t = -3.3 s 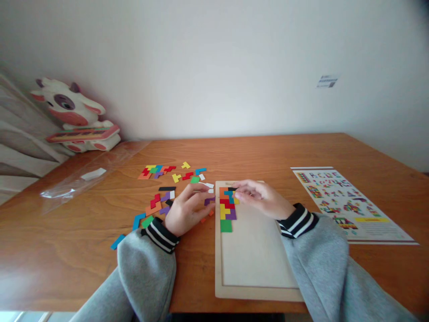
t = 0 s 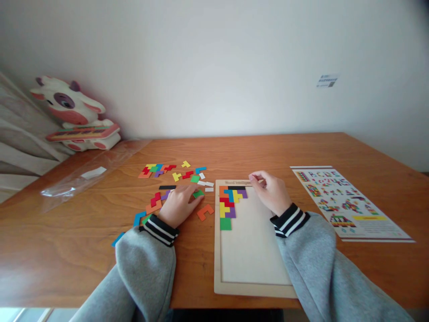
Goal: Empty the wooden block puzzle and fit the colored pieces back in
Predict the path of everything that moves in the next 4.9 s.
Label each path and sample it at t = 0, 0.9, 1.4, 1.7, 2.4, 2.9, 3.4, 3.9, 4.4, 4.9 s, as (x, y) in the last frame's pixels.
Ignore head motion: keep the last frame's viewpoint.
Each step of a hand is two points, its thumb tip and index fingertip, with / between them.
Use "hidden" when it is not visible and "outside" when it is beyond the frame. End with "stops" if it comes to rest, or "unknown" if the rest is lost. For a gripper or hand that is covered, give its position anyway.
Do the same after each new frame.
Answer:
green square puzzle piece: (198, 194) (199, 198) (205, 204) (214, 201) (246, 182) (251, 191) stops
left hand: (201, 195)/(201, 189) (208, 200)/(204, 195) (204, 207)/(204, 198) (211, 203)/(213, 201) (218, 209)/(222, 206) (216, 211)/(220, 210) (217, 213)/(221, 212) (218, 213)/(222, 210) (213, 203)/(214, 201) (212, 203)/(213, 201)
right hand: (251, 178)/(250, 179) (241, 187)/(239, 188) (249, 179)/(246, 177) (234, 197)/(232, 192) (248, 183)/(247, 184) (258, 186)/(250, 188) (254, 187)/(249, 172) (251, 187)/(247, 175) (256, 175)/(253, 175) (253, 177)/(252, 178)

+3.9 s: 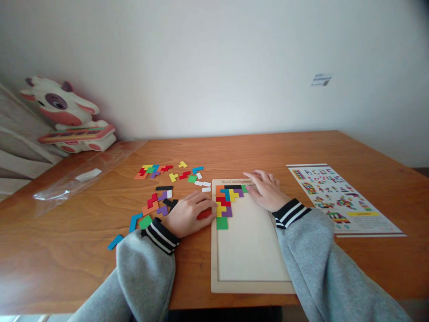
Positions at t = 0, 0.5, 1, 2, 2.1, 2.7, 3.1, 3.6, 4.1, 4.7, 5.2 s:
left hand: (215, 212)/(219, 209) (210, 202)/(211, 200) (209, 202)/(210, 200) (210, 213)/(219, 209) (210, 214)/(220, 209) (206, 214)/(220, 211) (203, 210)/(219, 207) (198, 197)/(207, 194) (205, 201)/(213, 199) (190, 217)/(198, 211) (164, 231)/(167, 219)
right hand: (248, 185)/(244, 173) (253, 173)/(249, 174) (250, 175)/(248, 176) (249, 179)/(243, 178) (249, 179)/(243, 178) (248, 181)/(241, 181) (248, 181)/(241, 182) (248, 181)/(241, 182) (246, 182)/(240, 182) (259, 190)/(255, 187) (280, 238)/(273, 221)

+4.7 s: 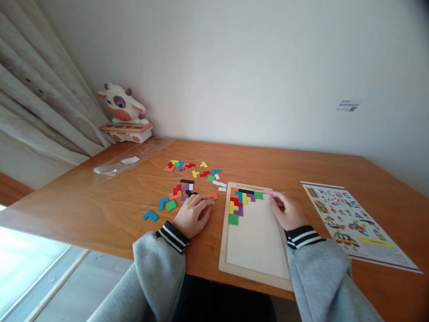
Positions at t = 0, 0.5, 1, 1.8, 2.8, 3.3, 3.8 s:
purple T-shaped puzzle piece: (184, 198) (184, 198) (184, 198) (184, 198) (190, 194) (190, 195) (187, 180)
green square puzzle piece: (171, 206) (171, 206) (171, 206) (177, 208) (189, 201) (190, 201) (194, 185)
blue L-shaped puzzle piece: (150, 215) (150, 215) (155, 215) (162, 215) (178, 208) (186, 214) (192, 193)
blue L-shaped puzzle piece: (163, 203) (163, 203) (166, 204) (171, 206) (182, 202) (183, 203) hidden
left hand: (208, 208)/(214, 204) (187, 213)/(190, 205) (183, 213)/(169, 195) (171, 221)/(164, 206) (177, 233)/(186, 213) (183, 229)/(190, 217) (203, 213)/(198, 192)
right hand: (271, 198)/(267, 195) (285, 243)/(280, 227) (274, 249)/(274, 227) (275, 248)/(272, 228) (274, 249)/(273, 228) (274, 248)/(272, 228) (281, 245)/(276, 224)

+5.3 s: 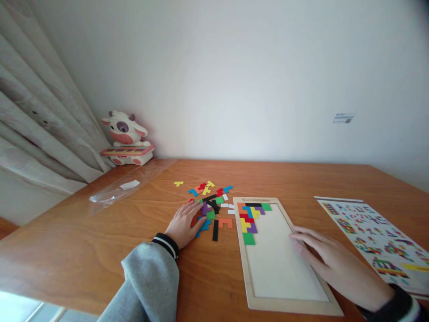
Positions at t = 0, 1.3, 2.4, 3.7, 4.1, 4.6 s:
purple T-shaped puzzle piece: (205, 209) (210, 204) (214, 204) (251, 220) (254, 225) (262, 232)
left hand: (204, 218)/(204, 205) (209, 207)/(212, 202) (213, 206)/(214, 202) (246, 224)/(249, 220) (244, 225)/(249, 224) (256, 241)/(261, 232)
right hand: (297, 245)/(287, 237) (268, 204)/(263, 201) (275, 199)/(269, 196) (251, 222)/(252, 223) (253, 225)/(250, 224) (261, 230)/(255, 227)

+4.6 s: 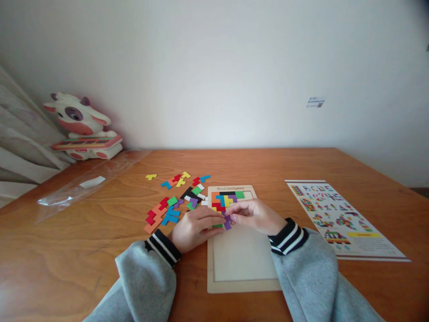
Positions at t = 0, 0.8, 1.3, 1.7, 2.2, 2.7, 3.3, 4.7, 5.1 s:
purple T-shaped puzzle piece: (227, 222) (229, 228) (226, 226) (226, 225) (226, 227) (227, 230) (226, 230) (232, 215) (236, 197)
left hand: (223, 230)/(228, 221) (226, 235)/(228, 230) (222, 235)/(228, 230) (222, 231)/(228, 225) (222, 231)/(228, 225) (222, 234)/(226, 225) (225, 240)/(226, 227) (223, 230)/(224, 225) (212, 211)/(214, 207)
right hand: (228, 220)/(225, 216) (228, 225)/(230, 223) (227, 223)/(229, 221) (229, 227)/(230, 221) (229, 227)/(231, 224) (229, 228)/(230, 225) (229, 231)/(231, 229) (229, 210)/(232, 217) (239, 193)/(238, 197)

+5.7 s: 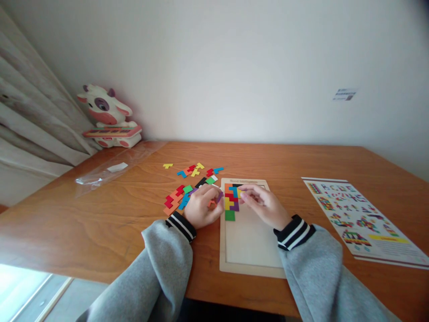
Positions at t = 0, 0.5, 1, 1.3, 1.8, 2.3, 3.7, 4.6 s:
purple T-shaped puzzle piece: (219, 196) (220, 197) (231, 212) (229, 214) (245, 189) (253, 181) stops
orange U-shaped puzzle piece: hidden hidden hidden hidden (214, 203) (212, 204) (236, 195) (230, 185)
left hand: (222, 200)/(219, 205) (224, 201)/(215, 204) (234, 217)/(227, 210) (234, 220)/(229, 211) (208, 205)/(206, 189) (216, 207)/(220, 198) (230, 191)/(241, 185) (231, 189)/(236, 182)
right hand: (242, 196)/(238, 191) (256, 182)/(253, 181) (233, 220)/(235, 215) (229, 219)/(234, 218) (247, 190)/(247, 193) (257, 180)/(256, 188) (256, 182)/(250, 185) (255, 182)/(252, 183)

